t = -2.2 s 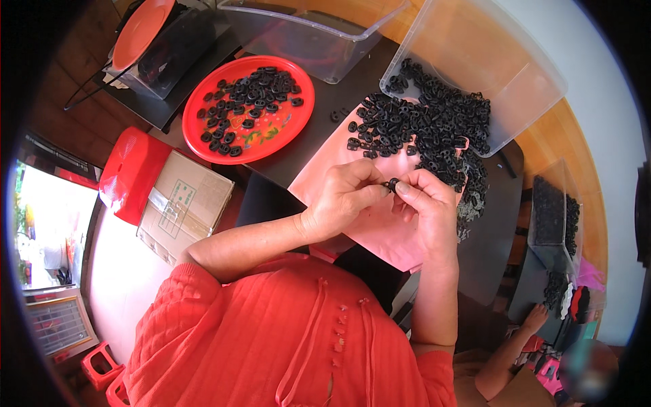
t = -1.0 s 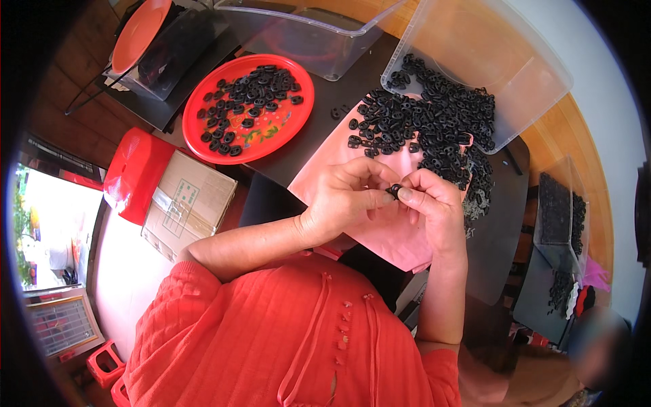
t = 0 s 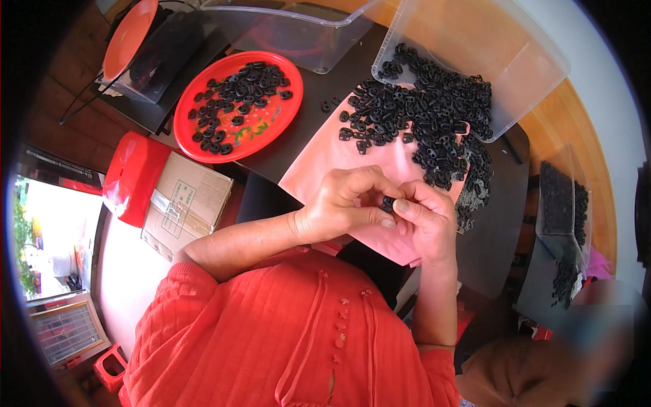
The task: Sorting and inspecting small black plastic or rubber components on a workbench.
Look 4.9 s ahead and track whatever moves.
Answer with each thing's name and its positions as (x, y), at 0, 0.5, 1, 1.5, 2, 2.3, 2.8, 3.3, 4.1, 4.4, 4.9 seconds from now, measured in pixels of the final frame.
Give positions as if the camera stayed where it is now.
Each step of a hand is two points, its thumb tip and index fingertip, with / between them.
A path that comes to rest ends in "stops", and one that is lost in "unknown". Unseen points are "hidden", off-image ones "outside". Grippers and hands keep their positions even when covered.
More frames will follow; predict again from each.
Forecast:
black plastic cord lock: (389, 203) (384, 214) (385, 218) (336, 173) hidden hidden hidden hidden hidden hidden hidden
small black plastic insert: hidden hidden hidden hidden hidden hidden (365, 148) (365, 148) (372, 154) (372, 171) (372, 171)
left hand: (391, 225)/(394, 198) (391, 236)/(393, 213) (391, 236)/(388, 214) (342, 185)/(332, 162) (360, 179)/(374, 169) (384, 182)/(392, 178) (401, 201)/(397, 209) (385, 196)/(385, 206) (350, 158)/(354, 151) (337, 167)/(346, 158) (353, 171)/(362, 163)
right hand: (398, 201)/(393, 202) (396, 209)/(390, 210) (398, 213)/(390, 210) (416, 202)/(412, 200) (436, 198)/(437, 196) (431, 200)/(432, 199) (402, 214)/(407, 202) (391, 204)/(398, 202) (403, 202)/(407, 202) (406, 204)/(410, 204) (392, 200)/(398, 199)

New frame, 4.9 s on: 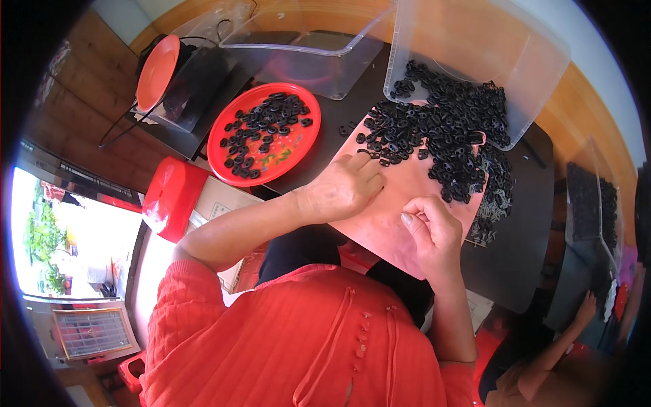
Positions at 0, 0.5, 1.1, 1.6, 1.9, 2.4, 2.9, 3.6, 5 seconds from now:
small black plastic insert: (378, 188) (378, 188) (388, 192) (396, 196) (405, 195) (400, 199) (398, 211) (395, 199) (380, 194)
left hand: (372, 189)/(379, 182) (374, 179)/(377, 174) (388, 180)/(382, 177) (394, 186)/(402, 190) (402, 194)/(405, 192) (395, 195)/(398, 197) (400, 214)/(403, 204) (396, 205)/(396, 197) (386, 199)/(388, 199)
right hand: (408, 215)/(413, 214) (400, 226)/(402, 224) (418, 204)/(421, 200) (413, 198)/(415, 197) (414, 194)/(416, 194) (410, 200)/(412, 199) (416, 196)/(417, 194) (412, 195)/(416, 192) (399, 199)/(402, 197)

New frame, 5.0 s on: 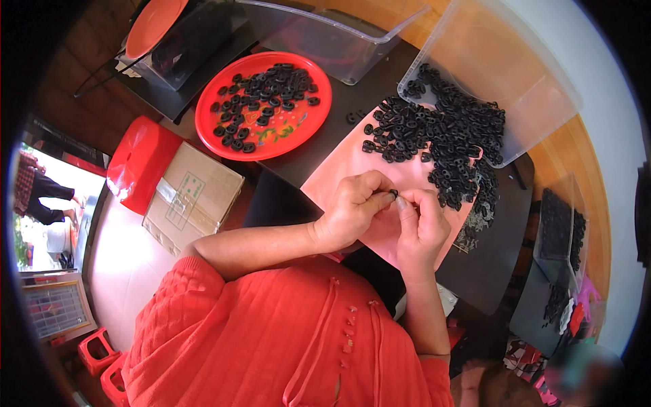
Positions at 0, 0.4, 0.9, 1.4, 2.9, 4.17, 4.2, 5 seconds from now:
small black plastic insert: (394, 193) (396, 191) (394, 194) (390, 191) (396, 154) (394, 189) (394, 189) (398, 202)
black plastic cord lock housing: hidden hidden hidden hidden hidden (409, 186) (408, 186) (405, 199)
left hand: (388, 196)/(390, 196) (391, 193)/(392, 193) (389, 199)/(389, 197) (386, 199)/(385, 197) (389, 154)/(395, 162) (392, 193)/(390, 197) (392, 194)/(390, 197) (399, 216)/(407, 192)
right hand: (402, 199)/(406, 198) (403, 199)/(407, 196) (404, 196)/(410, 196) (398, 150)/(399, 152) (370, 205)/(375, 196) (413, 189)/(413, 181) (412, 190)/(411, 181) (415, 199)/(422, 179)

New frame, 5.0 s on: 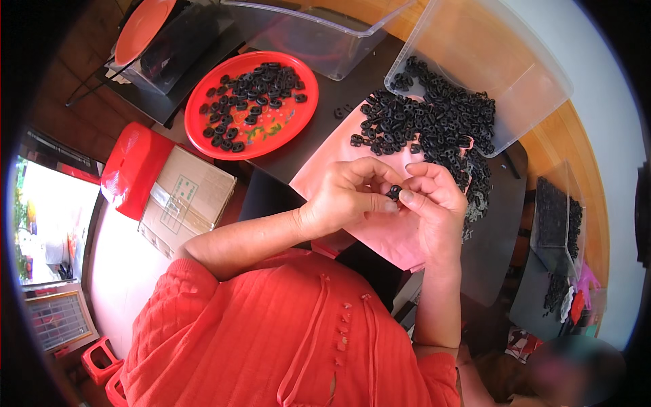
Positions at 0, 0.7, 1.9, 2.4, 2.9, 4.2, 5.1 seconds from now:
black plastic cord lock housing: (396, 191) (390, 214) hidden hidden hidden hidden hidden
small black plastic insert: hidden hidden hidden hidden hidden (377, 182) (398, 194)
left hand: (390, 208)/(397, 184) (391, 232)/(396, 209) (385, 221)/(387, 213) (386, 216)/(389, 208) (395, 217)/(392, 214) (366, 179)/(374, 173) (395, 194)/(393, 196)
right hand: (406, 190)/(411, 170) (400, 210)/(392, 211) (429, 206)/(429, 206) (424, 212)/(426, 215) (414, 212)/(414, 210) (417, 211)/(415, 210) (404, 194)/(409, 193)

